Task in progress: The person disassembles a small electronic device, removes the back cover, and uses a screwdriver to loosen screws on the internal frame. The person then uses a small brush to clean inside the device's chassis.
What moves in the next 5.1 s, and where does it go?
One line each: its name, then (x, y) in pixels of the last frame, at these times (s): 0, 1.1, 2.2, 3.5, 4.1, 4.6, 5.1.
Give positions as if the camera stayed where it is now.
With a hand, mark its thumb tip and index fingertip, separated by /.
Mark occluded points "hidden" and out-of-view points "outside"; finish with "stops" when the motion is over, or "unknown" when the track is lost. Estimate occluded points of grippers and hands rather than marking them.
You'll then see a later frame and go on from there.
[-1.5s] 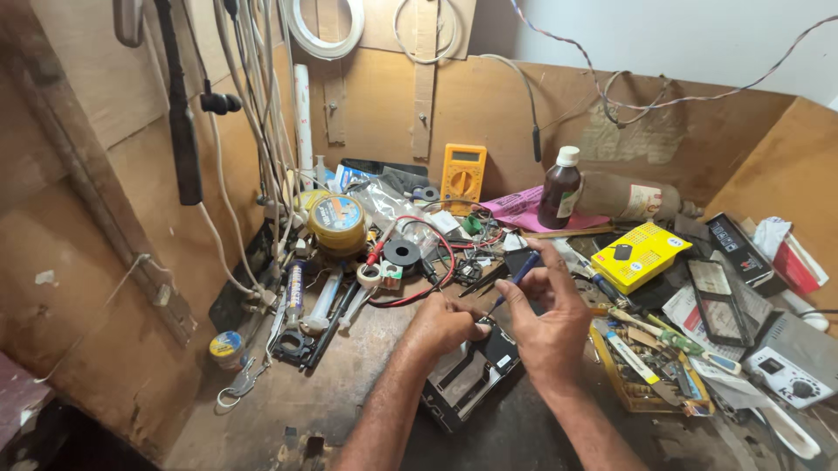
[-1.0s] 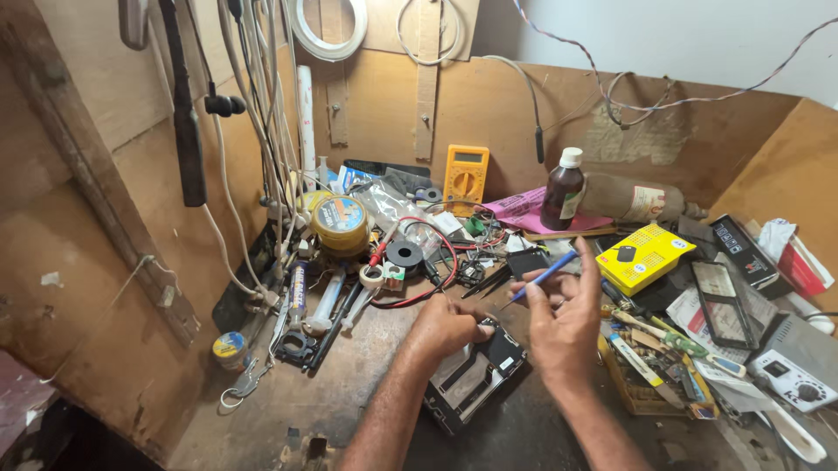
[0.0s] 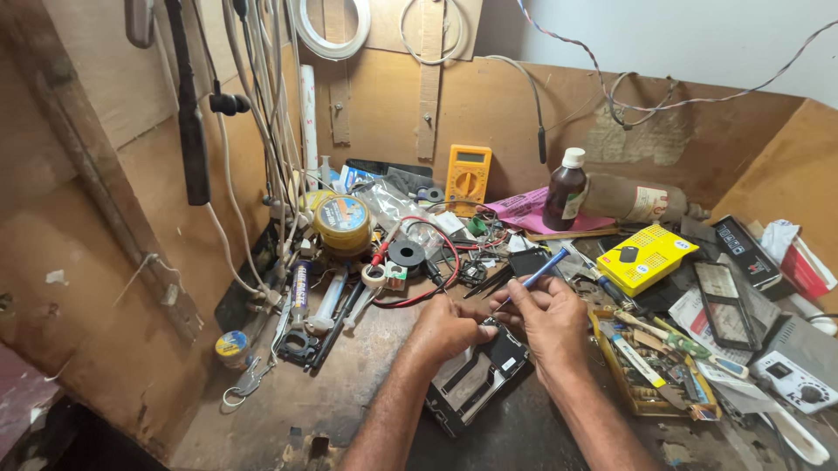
blue precision screwdriver: (532, 280) (525, 277) (536, 285) (566, 318) (538, 321) (526, 338) (526, 332)
opened smartphone chassis: (477, 377) (478, 378) (475, 375) (471, 364) (480, 357) stops
left hand: (490, 335)/(487, 321) (492, 334)/(487, 323) (491, 334)/(487, 327) (477, 317)/(481, 308) (472, 321)/(463, 293) (505, 373)/(455, 297) (499, 377)/(452, 297)
right hand: (514, 283)/(515, 284) (505, 285)/(506, 287) (526, 287)/(520, 293) (545, 314)/(546, 311) (543, 328)/(542, 321) (518, 333)/(525, 332) (523, 337)/(539, 333)

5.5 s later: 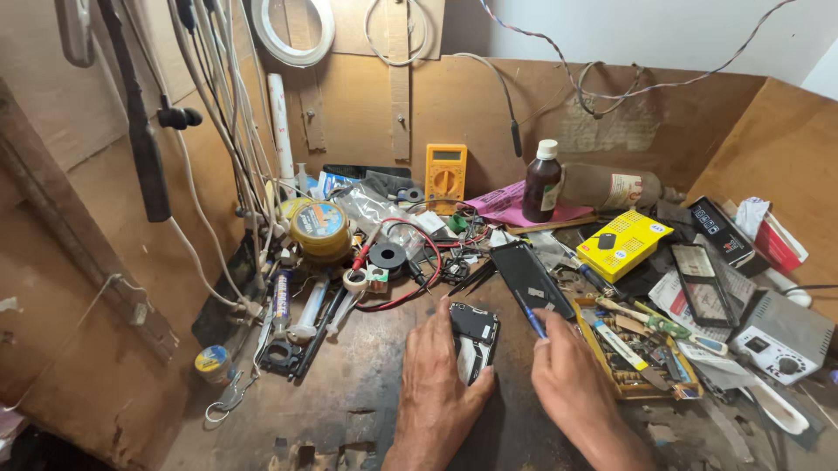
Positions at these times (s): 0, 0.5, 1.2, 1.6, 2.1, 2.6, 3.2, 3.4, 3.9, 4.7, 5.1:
blue precision screwdriver: (537, 324) (506, 322) (493, 325) (496, 322) (531, 297) (531, 295) (518, 318) (529, 326) (534, 300) (510, 299) (510, 294)
left hand: (487, 374)/(437, 298) (485, 373)/(435, 296) (484, 373)/(440, 306) (486, 377)/(455, 329) (484, 380)/(454, 335) (485, 384)/(458, 337) (486, 387)/(459, 341) (485, 388)/(461, 340) (479, 393)/(467, 346) stops
right hand: (539, 328)/(539, 304) (470, 345)/(489, 311) (483, 337)/(490, 316) (485, 332)/(502, 327) (533, 299)/(525, 302) (534, 321)/(520, 299) (523, 328)/(523, 301) (531, 323)/(528, 303) (528, 305)/(532, 287) (497, 306)/(516, 262) (500, 304)/(512, 253)

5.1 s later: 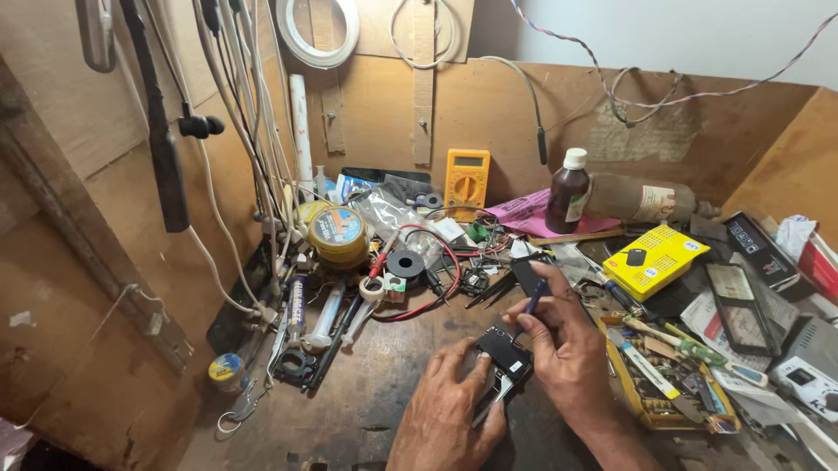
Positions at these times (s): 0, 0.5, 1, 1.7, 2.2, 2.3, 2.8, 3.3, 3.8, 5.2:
blue precision screwdriver: (530, 307) (538, 307) (540, 303) (570, 323) (561, 320) (560, 321) (569, 320) (549, 297) (555, 302) (552, 308)
right hand: (519, 317)/(535, 265) (521, 321)/(551, 266) (521, 323)/(557, 264) (555, 334)/(599, 280) (539, 337)/(572, 287) (542, 336)/(572, 283) (549, 337)/(591, 282) (534, 307)/(579, 257) (539, 307)/(584, 264) (535, 316)/(576, 270)

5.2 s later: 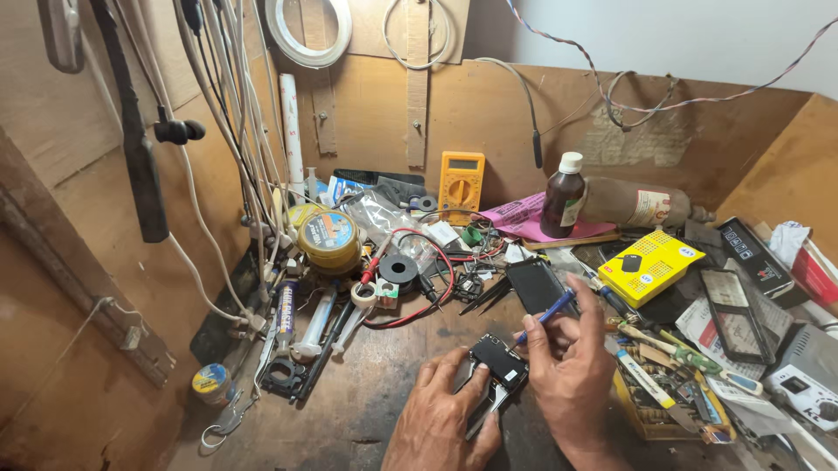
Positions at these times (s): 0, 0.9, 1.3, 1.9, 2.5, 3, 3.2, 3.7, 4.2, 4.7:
blue precision screwdriver: (547, 314) (530, 316) (532, 314) (528, 308) (529, 316) (531, 314) (531, 314) (528, 314) stops
right hand: (529, 322)/(572, 275) (508, 341)/(543, 280) (520, 331)/(545, 276) (505, 330)/(536, 272) (510, 332)/(543, 278) (504, 339)/(540, 277) (507, 334)/(540, 280) (512, 336)/(538, 277) stops

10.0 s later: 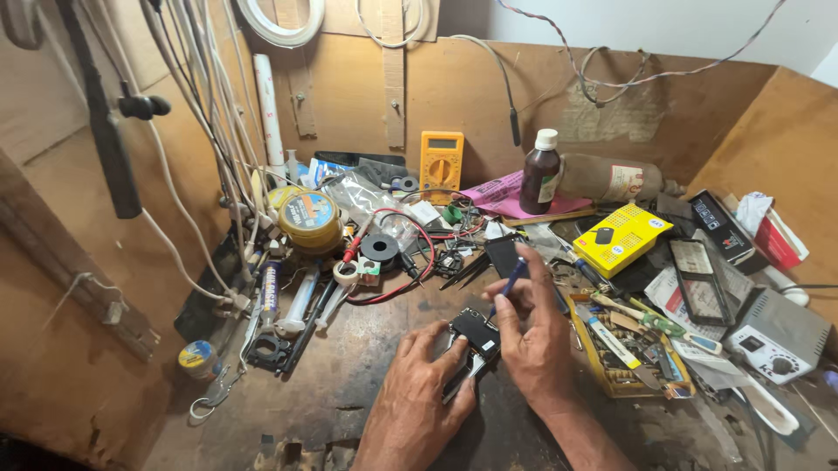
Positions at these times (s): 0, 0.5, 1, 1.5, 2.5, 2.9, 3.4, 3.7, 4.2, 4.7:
blue precision screwdriver: (509, 284) (539, 284) (541, 291) (525, 279) (500, 270) (493, 268) (491, 267) (487, 268) (496, 268) (493, 257)
right hand: (496, 300)/(521, 249) (527, 294)/(573, 249) (523, 294)/(569, 253) (506, 294)/(553, 244) (485, 284)/(520, 234) (471, 289)/(507, 233) (478, 287)/(507, 227) (473, 283)/(498, 229) (483, 284)/(508, 232) (480, 273)/(508, 223)

